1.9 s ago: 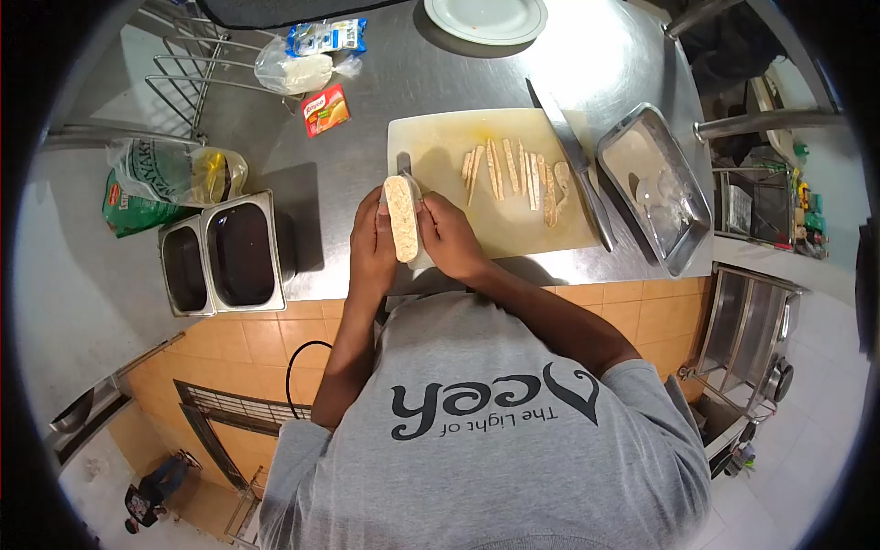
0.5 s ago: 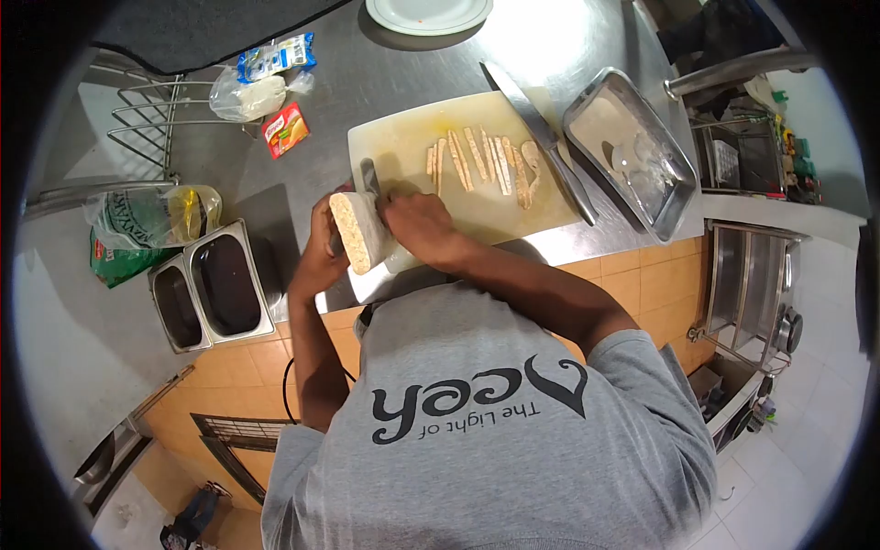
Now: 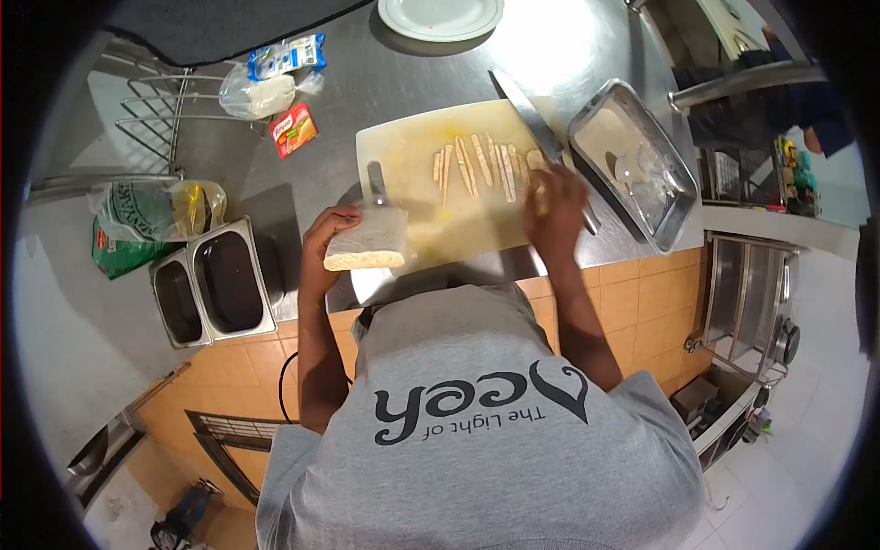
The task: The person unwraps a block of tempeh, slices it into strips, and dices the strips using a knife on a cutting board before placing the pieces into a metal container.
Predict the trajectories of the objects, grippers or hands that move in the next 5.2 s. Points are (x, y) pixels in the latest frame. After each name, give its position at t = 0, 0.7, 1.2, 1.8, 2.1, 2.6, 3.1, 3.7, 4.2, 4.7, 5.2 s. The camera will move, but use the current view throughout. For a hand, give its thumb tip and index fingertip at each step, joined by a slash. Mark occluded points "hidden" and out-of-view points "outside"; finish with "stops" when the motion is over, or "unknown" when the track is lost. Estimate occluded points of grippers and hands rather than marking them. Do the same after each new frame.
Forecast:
plastic-wrapped tempeh block: (367, 239) (370, 205) (381, 174) (380, 175) (379, 176) (380, 176) (380, 176) (382, 176) (381, 176) (383, 200) (409, 206)
long kitchen knife: (545, 142) (545, 143) (514, 208) (467, 263) (463, 261) (459, 263) (457, 263) (457, 263) (460, 264) (503, 260) (451, 253)
left hand: (364, 244)/(358, 223) (359, 209)/(346, 204) (369, 185)/(368, 166) (359, 189)/(377, 163) (358, 190)/(375, 163) (357, 190)/(377, 163) (354, 190)/(377, 164) (355, 190)/(379, 164) (353, 189)/(375, 163) (363, 224)/(371, 178) (411, 249)/(377, 177)
right hand: (529, 192)/(534, 171) (568, 199)/(574, 170) (541, 272)/(544, 237) (515, 318)/(498, 278) (510, 317)/(493, 279) (504, 326)/(486, 284) (497, 330)/(482, 284) (501, 321)/(477, 281) (503, 325)/(485, 281) (532, 336)/(534, 288) (476, 316)/(475, 269)

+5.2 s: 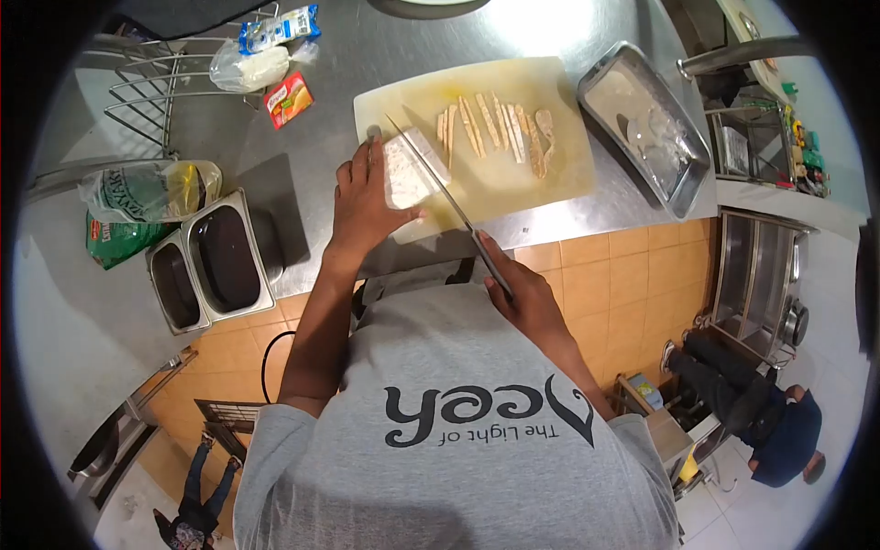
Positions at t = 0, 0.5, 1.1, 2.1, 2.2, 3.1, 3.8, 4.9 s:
plastic-wrapped tempeh block: (411, 169) (411, 170) (411, 169) (410, 170) (409, 169) (401, 176) (365, 166) (327, 159)
long kitchen knife: (458, 213) (449, 219) (446, 221) (438, 207) (439, 206) (448, 222) (454, 222) (589, 139)
left hand: (415, 215)/(377, 140) (417, 211)/(376, 141) (419, 211)/(375, 143) (421, 211)/(376, 142) (421, 211)/(375, 142) (418, 210)/(378, 142) (386, 199)/(339, 139) (445, 191)/(433, 104)
right hand: (487, 282)/(485, 230) (477, 288)/(471, 240) (479, 288)/(467, 240) (475, 270)/(462, 219) (473, 269)/(458, 215) (477, 287)/(459, 236) (478, 276)/(471, 230) (608, 193)/(621, 154)

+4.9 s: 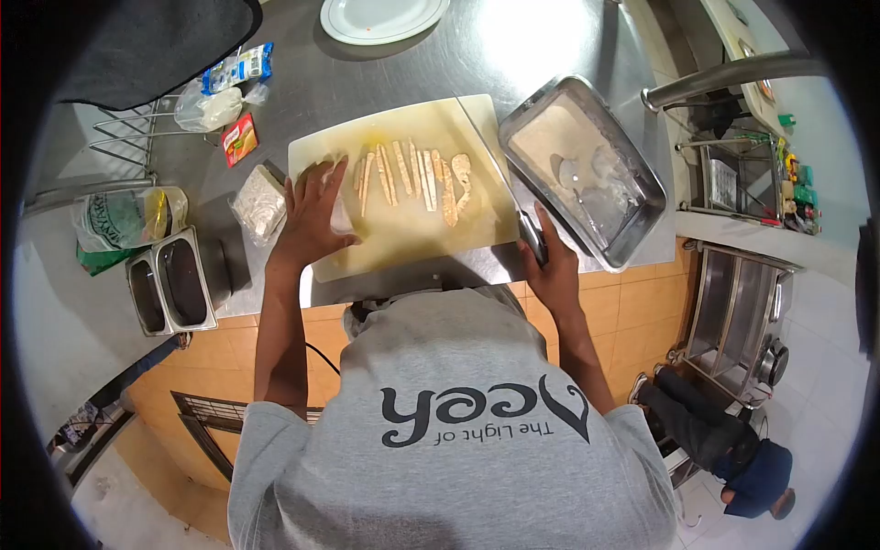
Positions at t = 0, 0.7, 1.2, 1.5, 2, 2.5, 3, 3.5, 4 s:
long kitchen knife: (505, 186) (537, 207) (537, 213) (545, 223) (492, 237) (476, 239) (469, 273) (462, 273) (471, 272)
small tempeh slice: (462, 170) (468, 182) (467, 195) (465, 175) (408, 224) (397, 224) stops
left hand: (358, 238)/(344, 158) (468, 196)/(464, 161) (465, 206)/(465, 185) (461, 176)/(460, 169) (403, 228)/(403, 221) (389, 235)/(390, 224) (394, 234)/(392, 224) (392, 233)/(392, 222) (388, 243)/(387, 229)
right hand: (521, 243)/(538, 201) (543, 253)/(557, 216) (543, 260)/(558, 223) (546, 264)/(563, 226) (534, 287)/(532, 247) (516, 284)/(503, 248) (512, 322)/(492, 285) (497, 319)/(477, 280) (515, 317)/(492, 281)

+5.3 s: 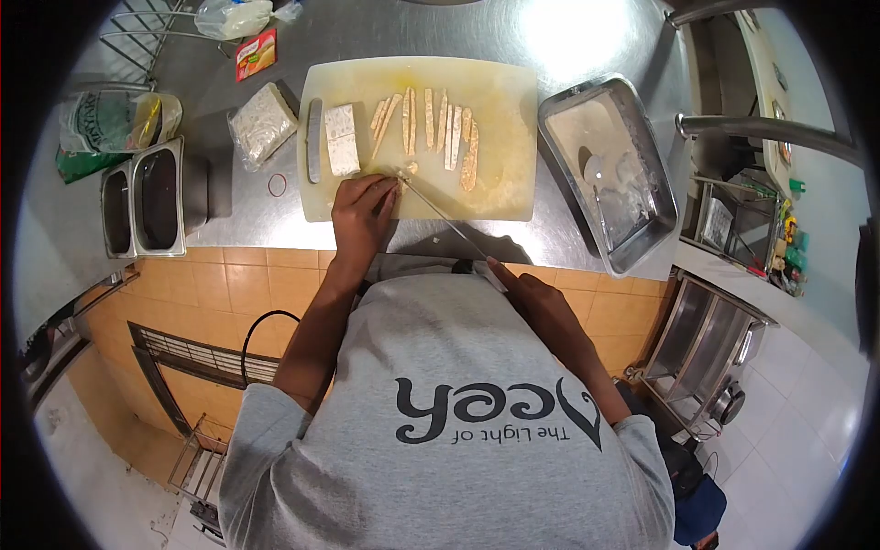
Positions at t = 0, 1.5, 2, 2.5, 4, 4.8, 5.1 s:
long kitchen knife: (472, 243) (453, 231) (464, 245) (461, 244) (457, 241) (457, 243) (448, 234)
right hand: (505, 300)/(490, 258) (496, 287)/(478, 247) (500, 302)/(484, 260) (499, 297)/(483, 259) (494, 294)/(477, 255) (491, 303)/(477, 258) (487, 286)/(468, 246)

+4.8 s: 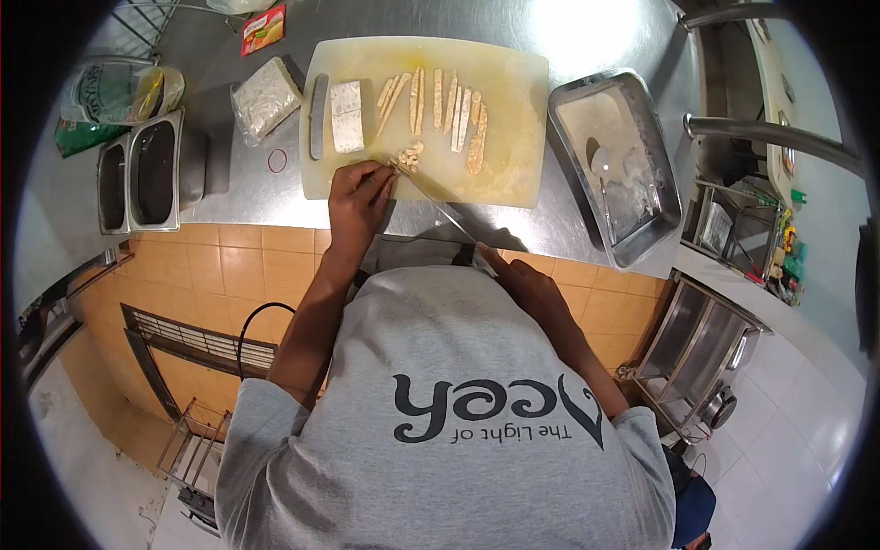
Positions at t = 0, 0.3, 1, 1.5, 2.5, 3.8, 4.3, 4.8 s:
long kitchen knife: (461, 227) (451, 217) (460, 225) (457, 219) (469, 224) (492, 205) (500, 206) (515, 201)
left hand: (390, 182)/(390, 169) (389, 181)/(389, 168) (389, 176)/(380, 167) (385, 175)/(377, 170) (384, 179)/(377, 169) (424, 170)/(418, 141) (416, 171)/(422, 151) (408, 180)/(428, 153)
right hand: (493, 290)/(480, 243) (489, 272)/(471, 231) (495, 285)/(479, 240) (488, 274)/(474, 231) (504, 283)/(491, 240) (522, 273)/(517, 233) (523, 268)/(521, 230) (530, 261)/(535, 223)

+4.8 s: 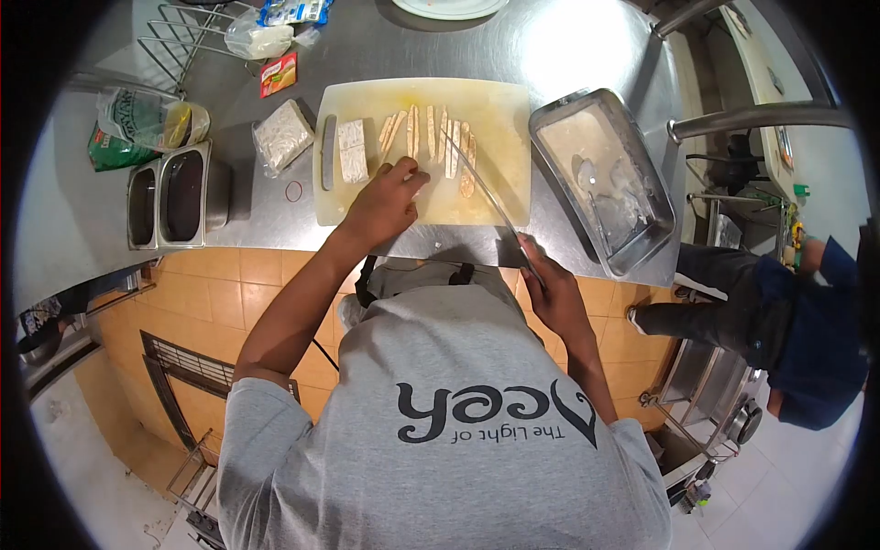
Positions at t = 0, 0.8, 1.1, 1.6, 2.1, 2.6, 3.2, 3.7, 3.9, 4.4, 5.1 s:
long kitchen knife: (503, 216) (476, 228) (473, 234) (466, 235) (462, 237) (464, 239) (463, 238) (464, 239) (467, 241) (588, 218) (575, 218)
small tempeh slice: (413, 188) (408, 194) (415, 190) (412, 189) (410, 186) (411, 181) (411, 186) (412, 184) (413, 180) (569, 124) (590, 142)
left hand: (409, 205)/(424, 180) (413, 215)/(399, 174) (422, 202)/(410, 179) (411, 207)/(403, 181) (409, 197)/(404, 178) (411, 193)/(407, 174) (408, 195)/(406, 176) (408, 192)/(406, 177) (409, 188)/(408, 173) (560, 130)/(570, 115) (458, 172)/(448, 164)
right hand: (523, 272)/(522, 234) (506, 287)/(499, 250) (501, 290)/(494, 251) (492, 292)/(486, 252) (491, 291)/(484, 249) (488, 292)/(482, 248) (487, 292)/(481, 250) (491, 285)/(481, 247) (495, 285)/(483, 249) (590, 274)/(596, 234) (576, 272)/(585, 237)

